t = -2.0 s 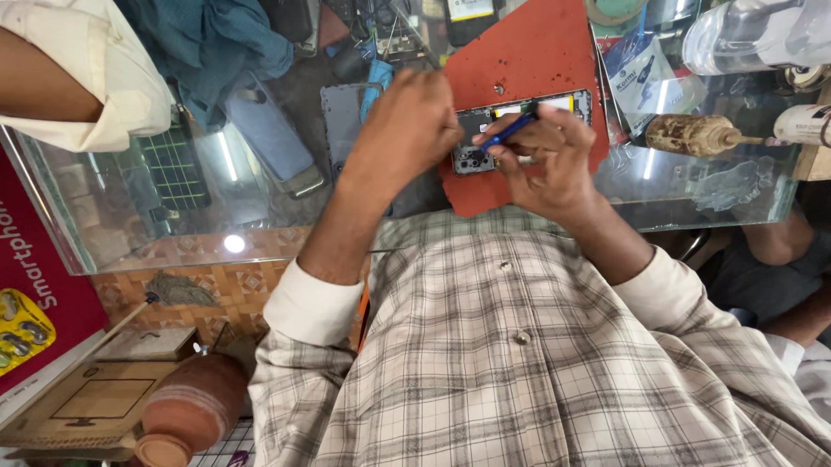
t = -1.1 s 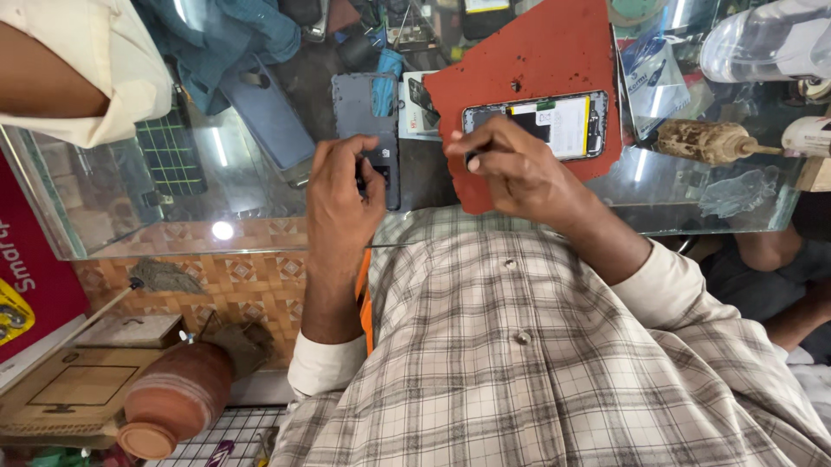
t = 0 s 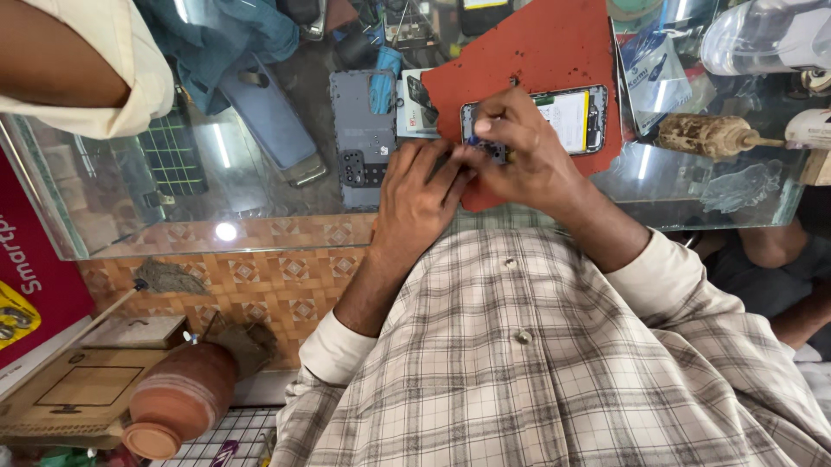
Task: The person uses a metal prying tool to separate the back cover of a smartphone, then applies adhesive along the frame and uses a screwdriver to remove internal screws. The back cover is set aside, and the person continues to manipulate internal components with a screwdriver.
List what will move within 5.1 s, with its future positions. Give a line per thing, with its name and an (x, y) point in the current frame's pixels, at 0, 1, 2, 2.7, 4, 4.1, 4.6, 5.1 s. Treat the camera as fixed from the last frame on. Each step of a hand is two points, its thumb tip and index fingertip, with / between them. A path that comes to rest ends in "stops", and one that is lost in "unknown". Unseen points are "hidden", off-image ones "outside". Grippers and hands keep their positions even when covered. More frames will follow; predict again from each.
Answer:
blue screwdriver: (476, 137) (519, 159) (486, 159) (487, 171) (565, 133) (579, 129) (538, 137) (489, 149)
left hand: (463, 175)/(458, 156) (436, 151)/(434, 137) (472, 176)/(455, 140) (471, 183)/(453, 136) (479, 182)/(479, 171) (477, 181)/(477, 169) (463, 174)/(459, 161) (362, 168)/(352, 156)
right hand: (475, 152)/(476, 126) (511, 168)/(550, 150) (478, 176)/(490, 166) (495, 177)/(496, 169) (548, 142)/(596, 124) (556, 138)/(609, 117) (523, 151)/(572, 121) (482, 165)/(506, 142)

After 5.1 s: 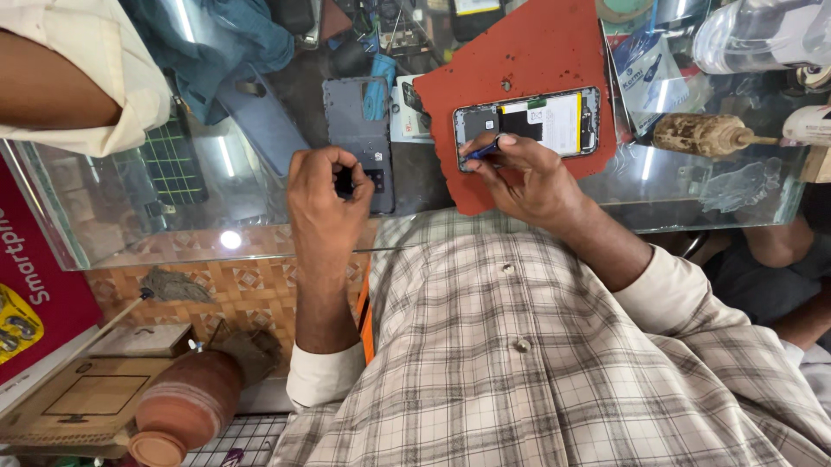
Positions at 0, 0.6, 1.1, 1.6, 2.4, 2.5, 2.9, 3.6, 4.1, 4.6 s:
blue screwdriver: (483, 150) (460, 164) (463, 160) (466, 156) (505, 148) (542, 130) (643, 140) (603, 162) (607, 100) (597, 97)
opened smartphone with exposed battery: (527, 127) (527, 127) (527, 127) (527, 127) (527, 127) (527, 127) (524, 129) (499, 133) (495, 132) (492, 130)
left hand: (357, 172)/(346, 160) (444, 181)/(410, 128) (467, 172)/(431, 123) (468, 172)/(430, 119) (466, 175)/(448, 138) (461, 169)/(458, 154) (451, 164)/(444, 150) (355, 161)/(347, 148) (501, 177)/(492, 133) (525, 169)/(523, 125)
right hand: (478, 166)/(499, 143) (465, 185)/(463, 172) (466, 169)/(462, 157) (461, 168)/(468, 147) (501, 155)/(522, 133) (528, 137)/(570, 112) (631, 157)/(678, 109) (593, 188)/(632, 126) (588, 112)/(655, 89) (578, 103)/(624, 88)

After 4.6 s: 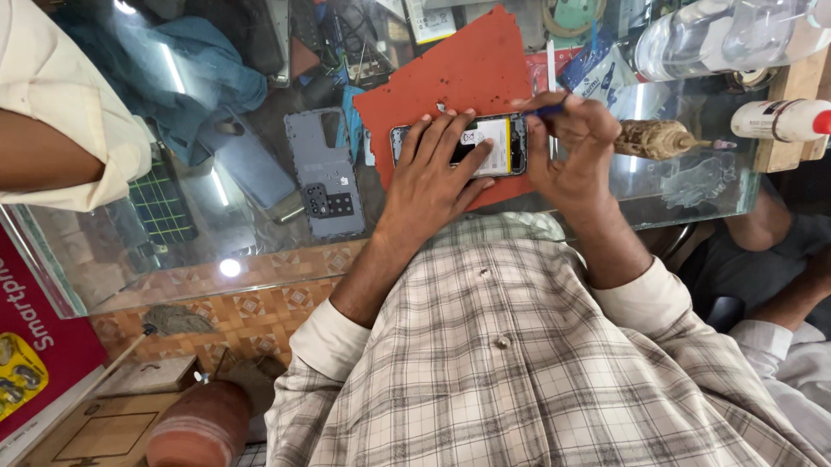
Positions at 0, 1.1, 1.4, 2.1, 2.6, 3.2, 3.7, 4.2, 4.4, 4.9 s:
blue screwdriver: (545, 112) (531, 115) (534, 110) (596, 121) (589, 116) (585, 108) (585, 99) (540, 113) (542, 113) (549, 125)
left hand: (493, 182)/(486, 142) (507, 182)/(509, 140) (507, 181)/(512, 138) (507, 125)/(510, 109) (517, 116)/(512, 106) (518, 116)/(513, 106) (475, 128)/(468, 114) (335, 186)/(325, 166) (329, 193)/(321, 169) (503, 189)/(499, 137)
right hand: (531, 118)/(565, 102) (523, 123)/(537, 89) (527, 113)/(535, 73) (574, 128)/(619, 91) (568, 131)/(637, 91) (566, 122)/(632, 82) (558, 114)/(615, 90) (526, 113)/(561, 102) (532, 118)/(564, 107) (534, 127)/(553, 99)

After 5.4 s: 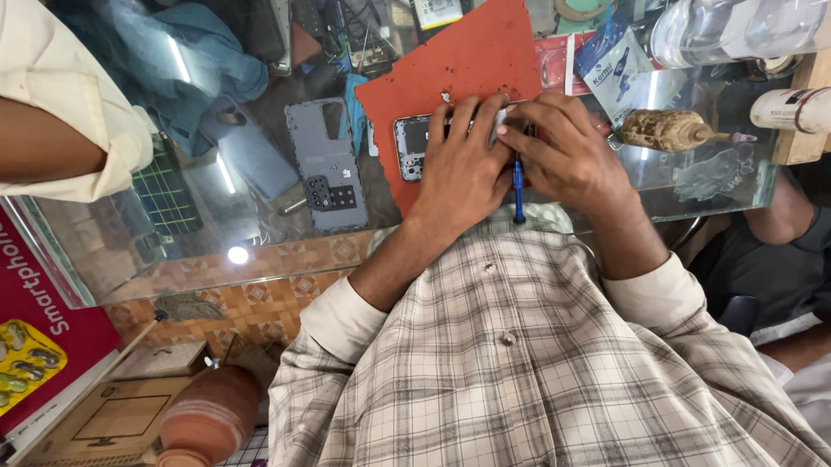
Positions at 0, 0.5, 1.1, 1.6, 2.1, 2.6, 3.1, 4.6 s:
blue screwdriver: (518, 185) (533, 159) (585, 112) (584, 84) (565, 91) (573, 90) (548, 102) (588, 113)
left hand: (509, 173)/(506, 138) (536, 182)/(529, 154) (533, 144)/(529, 127) (534, 171)/(518, 120) (533, 170)/(516, 119) (533, 170)/(516, 120) (531, 168)/(516, 119) (514, 104)/(520, 88)
right hand: (528, 147)/(509, 129) (553, 116)/(553, 90) (565, 126)/(574, 98) (557, 99)/(619, 82) (547, 100)/(592, 85) (551, 100)/(602, 79) (542, 110)/(574, 85) (566, 128)/(632, 103)

